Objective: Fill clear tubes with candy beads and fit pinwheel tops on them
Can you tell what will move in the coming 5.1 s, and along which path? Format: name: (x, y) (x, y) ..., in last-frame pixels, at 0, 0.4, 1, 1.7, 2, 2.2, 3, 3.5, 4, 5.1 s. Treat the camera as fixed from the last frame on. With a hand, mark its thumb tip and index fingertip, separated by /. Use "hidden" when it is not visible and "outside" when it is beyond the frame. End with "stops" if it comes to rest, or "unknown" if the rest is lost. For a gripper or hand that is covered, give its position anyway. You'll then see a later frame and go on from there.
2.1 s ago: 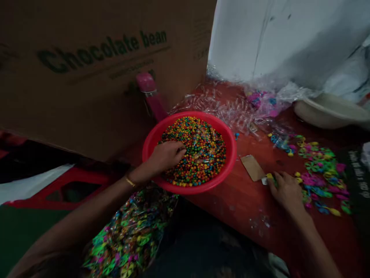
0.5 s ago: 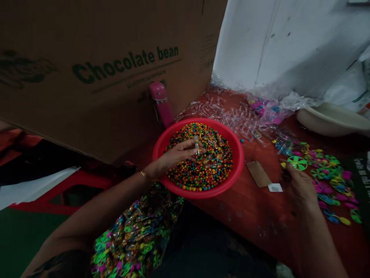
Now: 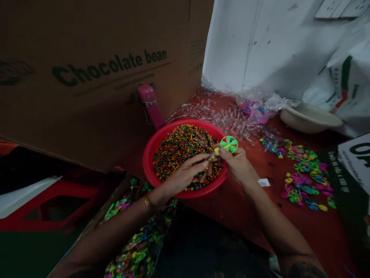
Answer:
green pinwheel top with yellow cap: (228, 144) (240, 155) (261, 163) (271, 181) (251, 189) hidden hidden hidden hidden hidden
clear candy tube: (209, 161) (223, 170) (243, 169) (251, 190) (232, 196) hidden hidden hidden hidden hidden
yellow pinwheel top with pink cap: hidden hidden hidden hidden hidden hidden (304, 195) (294, 171) (242, 149) (288, 192)
clear candy tube: hidden hidden hidden hidden hidden hidden (200, 138) (200, 134) (222, 162) (264, 208)
left hand: (208, 162)/(214, 156) (226, 173)/(229, 172) (247, 178)/(243, 171) (255, 194)/(248, 193) (232, 198)/(228, 193) unknown
right hand: (222, 149)/(216, 150) (231, 163)/(226, 167) (253, 165)/(249, 176) (264, 183)/(255, 191) (258, 193)/(254, 187) unknown

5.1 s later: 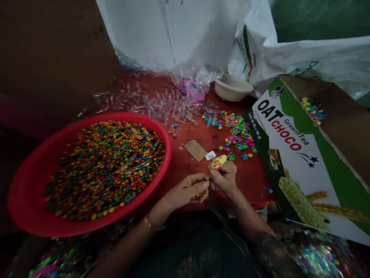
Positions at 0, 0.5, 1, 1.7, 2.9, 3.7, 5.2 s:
yellow pinwheel top with pink cap: (218, 163) (187, 178) hidden hidden hidden hidden outside
clear candy tube: (202, 187) (175, 193) hidden hidden hidden hidden hidden
green pinwheel top with pink cap: hidden hidden hidden (228, 159) (123, 130) (161, 133) (170, 139)
clear candy tube: hidden hidden hidden (133, 127) (117, 153) (103, 145) (152, 172)
left hand: (208, 180)/(210, 188) (182, 195)/(182, 194) unknown
right hand: (208, 168)/(216, 177) (211, 166)/(211, 176) (224, 155)/(231, 160) (222, 162)/(225, 161) (117, 141)/(124, 143) (151, 142)/(158, 146) (163, 156)/(162, 155)

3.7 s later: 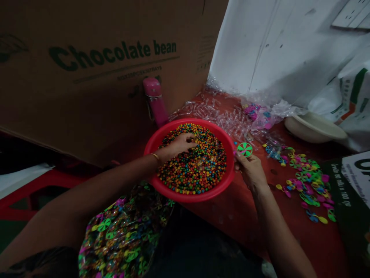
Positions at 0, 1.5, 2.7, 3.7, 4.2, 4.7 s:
green pinwheel top with pink cap: (244, 150) (268, 162) (292, 188) (282, 202) hidden hidden
clear candy tube: (191, 140) (241, 181) (272, 190) (263, 210) hidden hidden
blue pinwheel top with yellow cap: hidden hidden hidden hidden (315, 218) (303, 215)
left hand: (197, 145)/(198, 139) (255, 187)/(251, 181) (272, 200)/(268, 199) (265, 212)/(257, 209) (148, 221)/(151, 224) (212, 145)/(205, 150)
right hand: (235, 154)/(234, 158) (257, 173)/(251, 170) (278, 186)/(278, 200) (271, 199)/(274, 215) (321, 221)/(314, 213) (305, 221)/(303, 218)

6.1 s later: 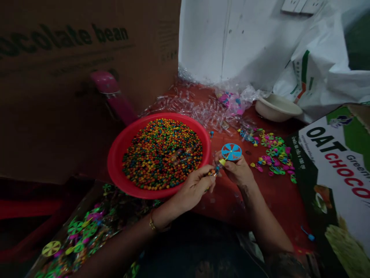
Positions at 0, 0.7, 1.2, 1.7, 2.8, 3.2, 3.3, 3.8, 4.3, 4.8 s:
blue pinwheel top with yellow cap: (231, 152) (248, 173) (245, 169) (249, 172) hidden hidden hidden hidden hidden hidden
clear candy tube: (213, 171) (231, 185) (232, 184) (232, 190) hidden hidden hidden hidden hidden hidden
clear candy tube: hidden hidden hidden hidden hidden hidden hidden (179, 138) (161, 149) (174, 166)
blue cap with stem: hidden hidden hidden hidden hidden hidden hidden (243, 158) (203, 147) (192, 152)
left hand: (213, 177)/(215, 185) (234, 191)/(233, 195) (239, 191)/(233, 194) (235, 191)/(233, 198) unknown
right hand: (225, 164)/(219, 158) (240, 182)/(237, 187) (243, 176)/(239, 184) (250, 181)/(236, 181) (258, 160)/(262, 164) (261, 156)/(263, 161) (263, 161)/(264, 165) (245, 158)/(241, 158) (200, 148)/(197, 146) (190, 155)/(187, 152)

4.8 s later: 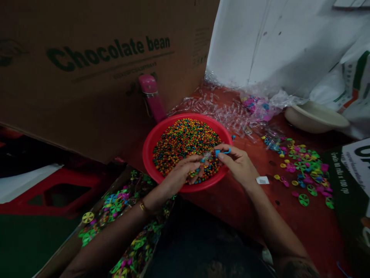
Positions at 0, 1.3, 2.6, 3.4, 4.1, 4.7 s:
clear candy tube: (201, 163) (234, 193) (251, 195) (252, 195) (265, 205) (257, 197)
blue cap with stem: (220, 153) (233, 169) stops
pink pinwheel top with yellow cap: hidden hidden (276, 184) (279, 197) (288, 202) (276, 192)
left hand: (199, 164)/(207, 163) (239, 190)/(241, 194) (255, 191)/(259, 195) (259, 198)/(257, 203) (272, 200)/(260, 208) (263, 199)/(260, 193)
right hand: (219, 155)/(215, 152) (265, 165)/(266, 169) (267, 186)/(261, 185) (262, 195)/(260, 191) (285, 205)/(267, 195) (270, 189)/(268, 203)

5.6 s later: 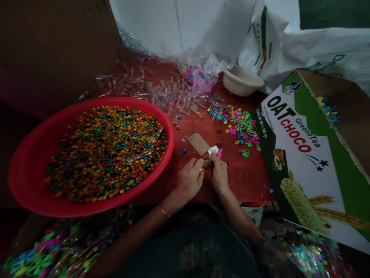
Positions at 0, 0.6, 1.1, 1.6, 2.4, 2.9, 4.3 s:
clear candy tube: (205, 165) (191, 181) hidden hidden hidden hidden hidden
pink pinwheel top with yellow cap: (219, 155) (208, 167) hidden hidden hidden hidden hidden
green pinwheel top with pink cap: hidden hidden (234, 146) (225, 154) (229, 156) (224, 149) (194, 143)
clear candy tube: (139, 157) (139, 157) (139, 157) (121, 153) (92, 148) (123, 131) (94, 125)
left hand: (206, 169)/(205, 164) (195, 184)/(194, 186) outside (132, 155)/(150, 157) (91, 157)/(86, 159) (126, 139)/(128, 135) (95, 137)/(103, 117)
right hand: (214, 155)/(209, 165) (199, 171)/(194, 171) (228, 150)/(232, 147) (226, 159)/(227, 151) (228, 161)/(231, 163) (220, 155)/(220, 158) (187, 148)/(189, 151)

